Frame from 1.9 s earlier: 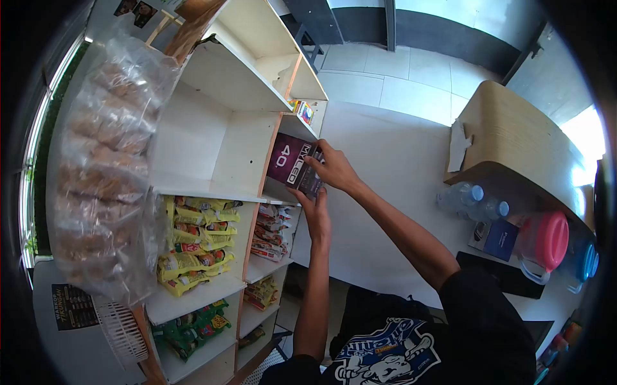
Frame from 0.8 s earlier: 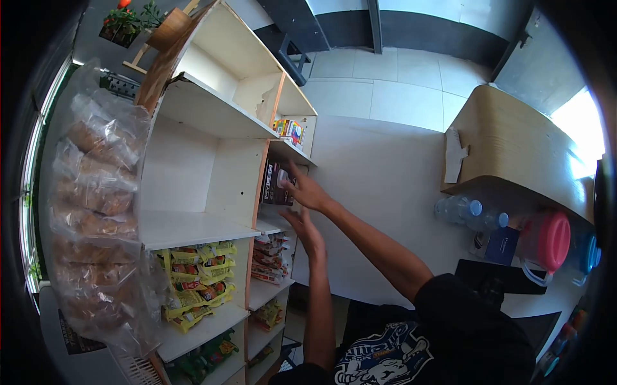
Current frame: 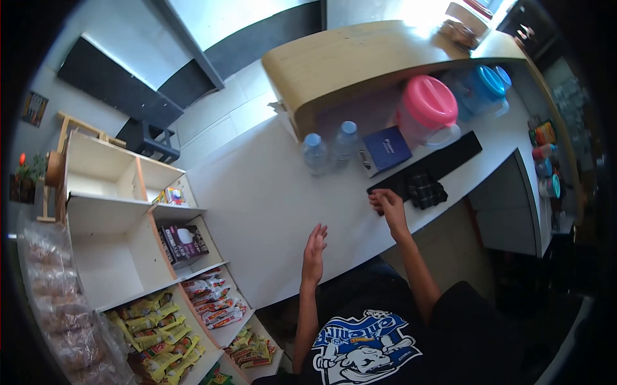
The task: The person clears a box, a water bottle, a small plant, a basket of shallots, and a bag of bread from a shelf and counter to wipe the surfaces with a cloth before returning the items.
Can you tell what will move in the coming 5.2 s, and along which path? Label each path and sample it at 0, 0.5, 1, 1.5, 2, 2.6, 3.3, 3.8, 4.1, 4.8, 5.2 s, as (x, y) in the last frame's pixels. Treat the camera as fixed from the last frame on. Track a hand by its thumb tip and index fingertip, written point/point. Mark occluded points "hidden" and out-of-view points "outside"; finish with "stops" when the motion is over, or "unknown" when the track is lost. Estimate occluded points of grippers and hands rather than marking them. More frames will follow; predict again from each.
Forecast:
blue cardboard box: (385, 150) (386, 147) (388, 159) (323, 214) (169, 166) (118, 174) (105, 180) stops
left hand: (318, 235)/(319, 223) (387, 166)/(367, 159) (390, 187)/(368, 166) (339, 264)/(300, 245) (212, 208)/(169, 207) (145, 165)/(123, 189) (114, 187)/(119, 189) (133, 187)/(136, 185) (240, 218)/(236, 218) (313, 193)/(299, 181) (323, 163)/(299, 145)
right hand: (378, 193)/(372, 192) (411, 156)/(413, 149) (412, 173)/(411, 160) (360, 235)/(358, 204) (194, 153)/(194, 130) (116, 158)/(122, 140) (119, 189)/(122, 184) (131, 187)/(136, 190) (234, 223)/(233, 216) (330, 187)/(338, 165) (318, 166)/(326, 145)

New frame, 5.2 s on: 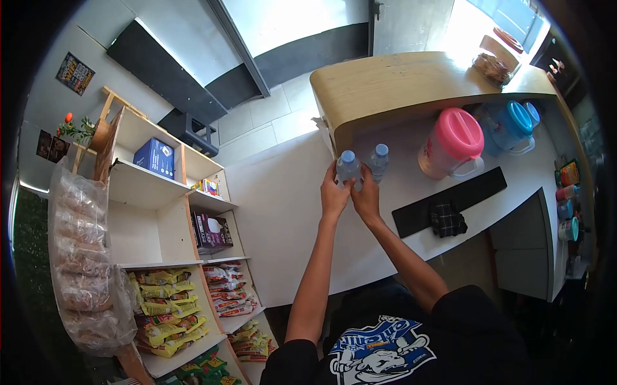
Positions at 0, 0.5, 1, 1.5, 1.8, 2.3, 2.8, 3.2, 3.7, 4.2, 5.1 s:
clear water bottle with blue cap: (348, 169) (338, 176) (187, 194) (135, 233) (131, 239) (138, 242) (139, 252) stops
clear water bottle with blue cap: (378, 163) (378, 163) (378, 163) (378, 163) (378, 163) (378, 163) (378, 163) (378, 163) (378, 163) (378, 163) (354, 187)
left hand: (355, 179)/(335, 160) (348, 184)/(328, 172) (218, 209)/(178, 206) (162, 225)/(138, 246) (163, 232)/(151, 255) (170, 241)/(168, 253) (176, 255)/(182, 239) (220, 264)/(229, 248) (297, 315)/(304, 307) (357, 194)/(352, 182) (360, 197)/(340, 184)
right hand: (350, 182)/(360, 164) (345, 186)/(351, 167) (207, 209)/(200, 177) (155, 235)/(141, 214) (157, 244)/(138, 223) (167, 251)/(151, 230) (157, 260)/(142, 240) (163, 261)/(150, 241) (327, 241)/(329, 236) (382, 187)/(393, 172) (363, 197)/(364, 176)

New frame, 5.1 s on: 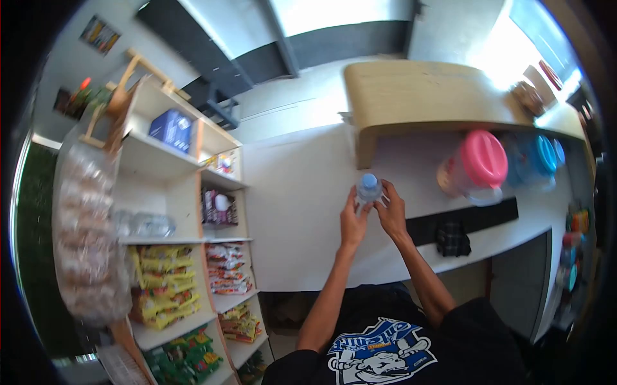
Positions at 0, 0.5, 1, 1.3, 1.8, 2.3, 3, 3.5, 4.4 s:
clear water bottle with blue cap: (368, 191) (227, 208) (148, 191) (141, 192) (144, 199) (149, 202) hidden hidden hidden
left hand: (372, 202)/(355, 184) (256, 240)/(212, 219) (168, 192)/(143, 203) (167, 195)/(147, 205) (167, 199)/(160, 207) (164, 203)/(163, 204) (310, 330)/(311, 328) outside outside
right hand: (375, 202)/(380, 182) (244, 221)/(236, 193) (158, 198)/(153, 176) (157, 201)/(146, 178) (158, 204)/(145, 184) (155, 209)/(141, 187) (278, 242)/(280, 239) (277, 335)/(276, 332) outside

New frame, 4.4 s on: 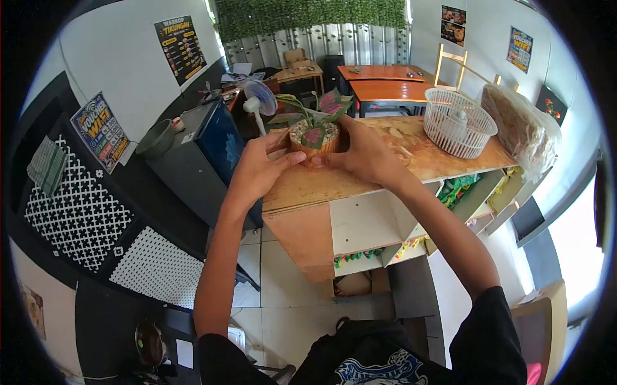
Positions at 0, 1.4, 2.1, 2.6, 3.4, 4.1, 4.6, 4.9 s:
potted plant with pink-green leaves: (314, 133) (482, 331) (493, 340) stops
white basket of shallots: (458, 123) (458, 123) (458, 123) (458, 123) (458, 123) (464, 125) (535, 209) (530, 300)
left hand: (307, 155)/(302, 134) (473, 334)/(483, 322) (489, 338)/(496, 332) (469, 319)/(468, 318) (450, 139)/(421, 107) (468, 149)/(449, 118) (527, 233)/(509, 190) (514, 297)/(517, 284)
right hand: (319, 159)/(331, 122) (475, 341)/(488, 334) (487, 343)/(494, 339) (485, 353)/(493, 353) (495, 179)/(506, 151) (481, 155)/(484, 123) (524, 252)/(548, 216) (527, 323)/(528, 313)

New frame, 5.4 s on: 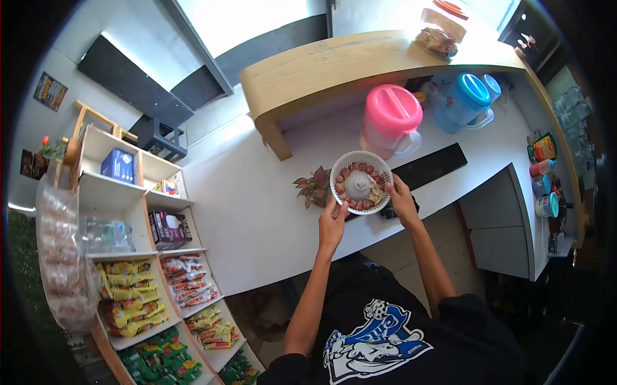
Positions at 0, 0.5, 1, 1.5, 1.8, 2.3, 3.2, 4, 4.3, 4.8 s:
white basket of shallots: (361, 183) (350, 163) (347, 161) (340, 165) stops
clear plastic bag of bread: (64, 255) (64, 255) (64, 255) (64, 255) (64, 255) (67, 262) (57, 266) (186, 203) (240, 217) (256, 225)
left hand: (346, 203)/(341, 190) (338, 180)/(332, 168) (341, 184)/(338, 179) (206, 304)/(208, 296) (122, 359)/(113, 353) (61, 316)/(69, 325) (53, 311)/(52, 313) (161, 273)/(138, 250) (211, 260)/(195, 241) (237, 253)/(219, 245)
right hand: (385, 183)/(382, 174) (370, 163)/(370, 157) (370, 163)/(368, 158) (333, 194)/(326, 196) (141, 211)/(146, 204) (39, 182)/(53, 181) (39, 203)/(46, 209) (238, 174)/(236, 166) (283, 203)/(282, 206) (286, 219)/(288, 219)

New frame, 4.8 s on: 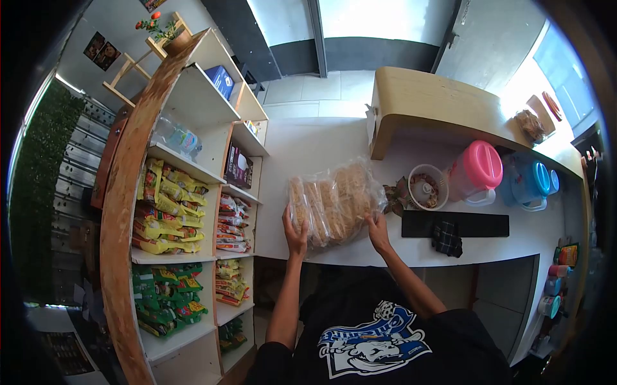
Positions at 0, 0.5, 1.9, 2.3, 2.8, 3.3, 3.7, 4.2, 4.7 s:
potted plant with orange flowers: (174, 38) (174, 38) (174, 39) (178, 37) (180, 23) (273, 25) (382, 219) (389, 243) (388, 240)
left hand: (306, 220)/(289, 205) (304, 225)/(293, 216) (166, 56)/(163, 56) (173, 50)/(175, 47) (179, 32)/(181, 31) (276, 43)/(252, 31) (386, 233)/(372, 209) (388, 253)/(382, 236) (384, 255)/(375, 238)
right hand: (366, 211)/(363, 212) (371, 216)/(373, 209) (172, 53)/(191, 30) (169, 50)/(187, 36) (174, 42)/(193, 21) (269, 54)/(293, 20) (391, 233)/(405, 197) (391, 254)/(401, 231) (410, 251)/(417, 231)

